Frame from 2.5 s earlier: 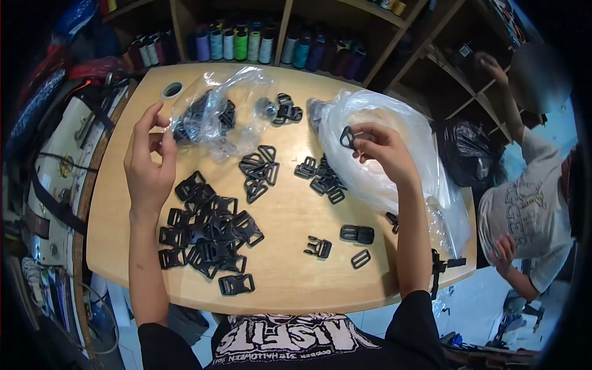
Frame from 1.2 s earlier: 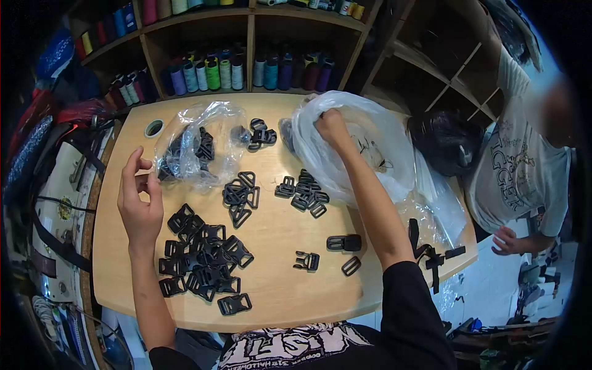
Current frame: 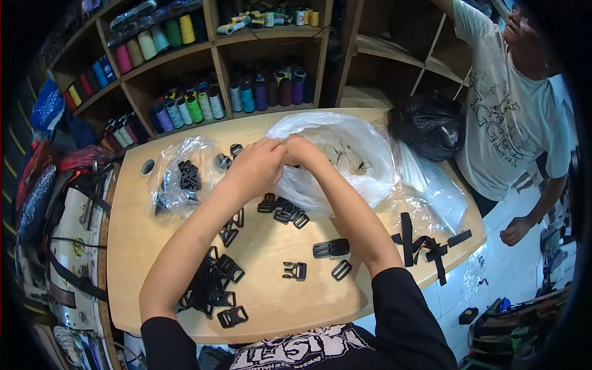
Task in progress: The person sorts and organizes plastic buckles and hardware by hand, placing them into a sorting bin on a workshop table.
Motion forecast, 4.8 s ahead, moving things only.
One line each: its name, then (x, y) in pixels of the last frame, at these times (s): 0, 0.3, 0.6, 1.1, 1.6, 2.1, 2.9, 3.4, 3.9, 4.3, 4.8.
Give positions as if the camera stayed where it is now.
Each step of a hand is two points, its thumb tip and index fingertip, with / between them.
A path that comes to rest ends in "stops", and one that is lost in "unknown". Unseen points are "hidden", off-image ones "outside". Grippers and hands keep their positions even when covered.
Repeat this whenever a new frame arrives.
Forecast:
white plastic bag: (335, 162) (332, 163) (331, 162) (321, 163) stops
small bunch of black triangular rings: hidden (290, 138) (312, 141) (268, 171) (238, 188) (220, 184) (247, 199) (229, 185) (236, 194) (241, 212) (243, 223)
left hand: (278, 166)/(283, 156) (265, 163)/(268, 157) (264, 163)/(265, 157) (260, 181)/(263, 168) (233, 191)/(236, 177) (214, 182)/(221, 171) (246, 203)/(247, 193) (225, 187)/(229, 178) (231, 192)/(235, 185) (232, 208)/(232, 199) (220, 204)/(221, 192)
right hand: (279, 162)/(280, 154) (289, 149)/(290, 139) (306, 136)/(303, 135) (272, 162)/(268, 147) (284, 153)/(275, 149) (277, 163)/(257, 171) (255, 204)/(254, 190) (253, 206)/(252, 195) (247, 187)/(242, 189) (242, 202)/(241, 200) (257, 231)/(245, 217)

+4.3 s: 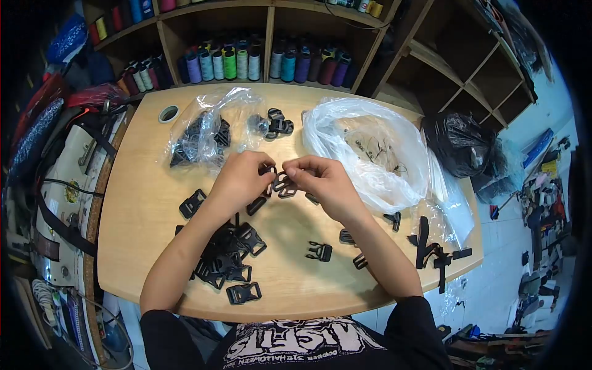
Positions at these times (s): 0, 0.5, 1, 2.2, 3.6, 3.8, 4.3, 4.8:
small bunch of black triangular rings: (280, 181) (276, 193) hidden hidden hidden hidden hidden hidden
handful of black plastic rings: hidden hidden hidden hidden (336, 145) (288, 165) (286, 192) (269, 180)
left hand: (269, 174)/(270, 165) (260, 168)/(261, 155) (265, 165)/(263, 151) (265, 165)/(261, 151) (283, 147)/(300, 163) (271, 160)/(303, 166) (265, 163)/(302, 165) (267, 160)/(283, 159)
right hand: (289, 170)/(284, 168) (289, 204)/(279, 187) (349, 131)/(347, 130) (311, 121)/(312, 111) (331, 128)/(320, 129) (276, 163)/(272, 150) (313, 145)/(278, 153) (314, 143)/(300, 145)

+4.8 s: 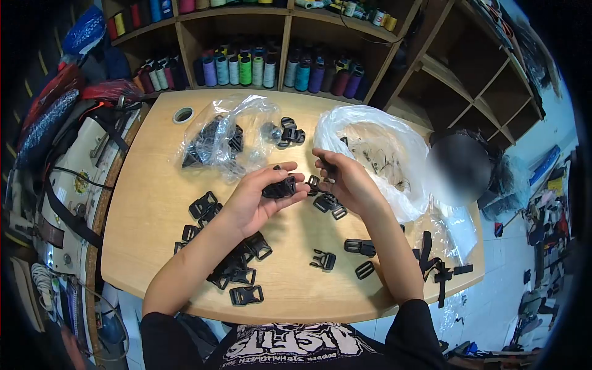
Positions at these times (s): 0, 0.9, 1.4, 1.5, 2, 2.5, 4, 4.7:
handful of black plastic rings: (279, 188) (269, 179) (258, 169) (257, 168) (264, 177) (263, 170) (267, 170) (270, 152)
small black strap slider: hidden hidden (294, 165) (289, 183) hidden hidden hidden hidden
left hand: (279, 168)/(294, 168) (271, 156)/(283, 161) (245, 142)/(275, 151) (244, 141)/(274, 150) (250, 149)/(275, 153) (253, 151)/(275, 151) (275, 163)/(284, 162) (260, 142)/(270, 133)
right hand: (324, 154)/(311, 155) (281, 182)/(282, 168) (305, 160)/(299, 164) (290, 172)/(285, 172) (268, 193)/(266, 164) (304, 154)/(301, 147) (336, 182)/(338, 182) (268, 152)/(270, 151)

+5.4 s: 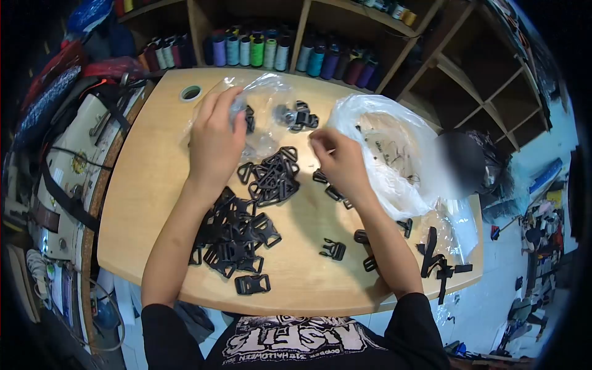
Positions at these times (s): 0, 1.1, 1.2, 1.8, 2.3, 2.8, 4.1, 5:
black rectangular strap adjuster: hidden hidden hidden (380, 128) (383, 142) (380, 146) (384, 148) (351, 178)
right hand: (314, 144)/(314, 139) (371, 125)/(367, 119) (372, 130)/(369, 123) (375, 134)/(371, 135) (400, 135)/(396, 128) (386, 147)/(386, 141) (390, 149)/(386, 142) (355, 184)/(354, 177)

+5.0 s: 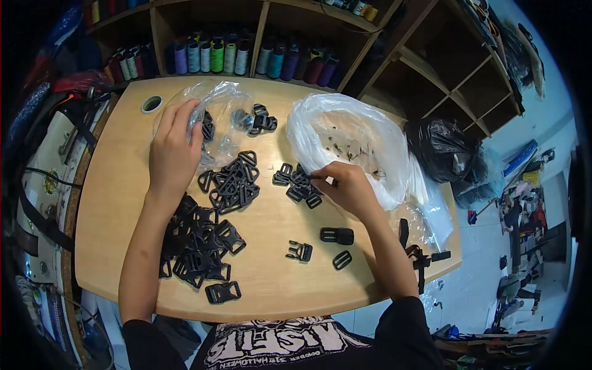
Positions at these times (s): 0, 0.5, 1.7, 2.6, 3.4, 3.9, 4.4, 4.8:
right hand: (315, 184)/(314, 176) (338, 171)/(331, 155) (328, 131)/(324, 123) (298, 117)/(306, 118) (298, 119)/(306, 116) (307, 116)/(309, 112) (315, 120)/(315, 111) (324, 107)/(326, 102)

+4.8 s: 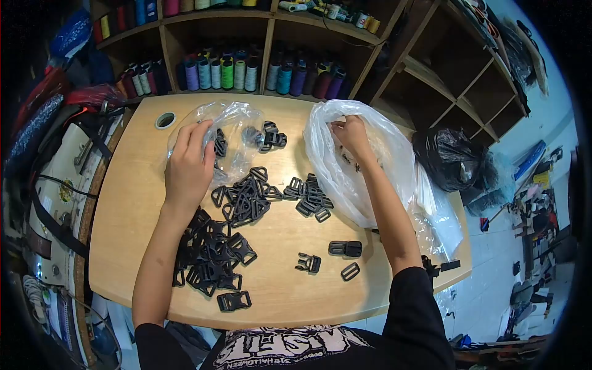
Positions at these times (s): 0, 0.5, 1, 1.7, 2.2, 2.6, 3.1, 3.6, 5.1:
black plastic ring: hidden hidden (324, 125) (328, 128) (326, 128) (330, 126) (341, 127) (344, 131) hidden
left hand: (208, 143)/(210, 123) (209, 142)/(209, 122) (207, 141)/(207, 120) (207, 143)/(205, 121) (206, 143)/(206, 122) (206, 142)/(205, 120) (205, 142)/(205, 120) (205, 141)/(204, 120) (336, 205)/(357, 182)
right hand: (332, 122)/(333, 117) (317, 136)/(323, 133) (323, 129)/(326, 123) (326, 135)/(332, 132) (322, 138)/(329, 132) (324, 139)/(328, 130) (339, 140)/(337, 130) (347, 135)/(347, 130) (364, 191)/(361, 185)

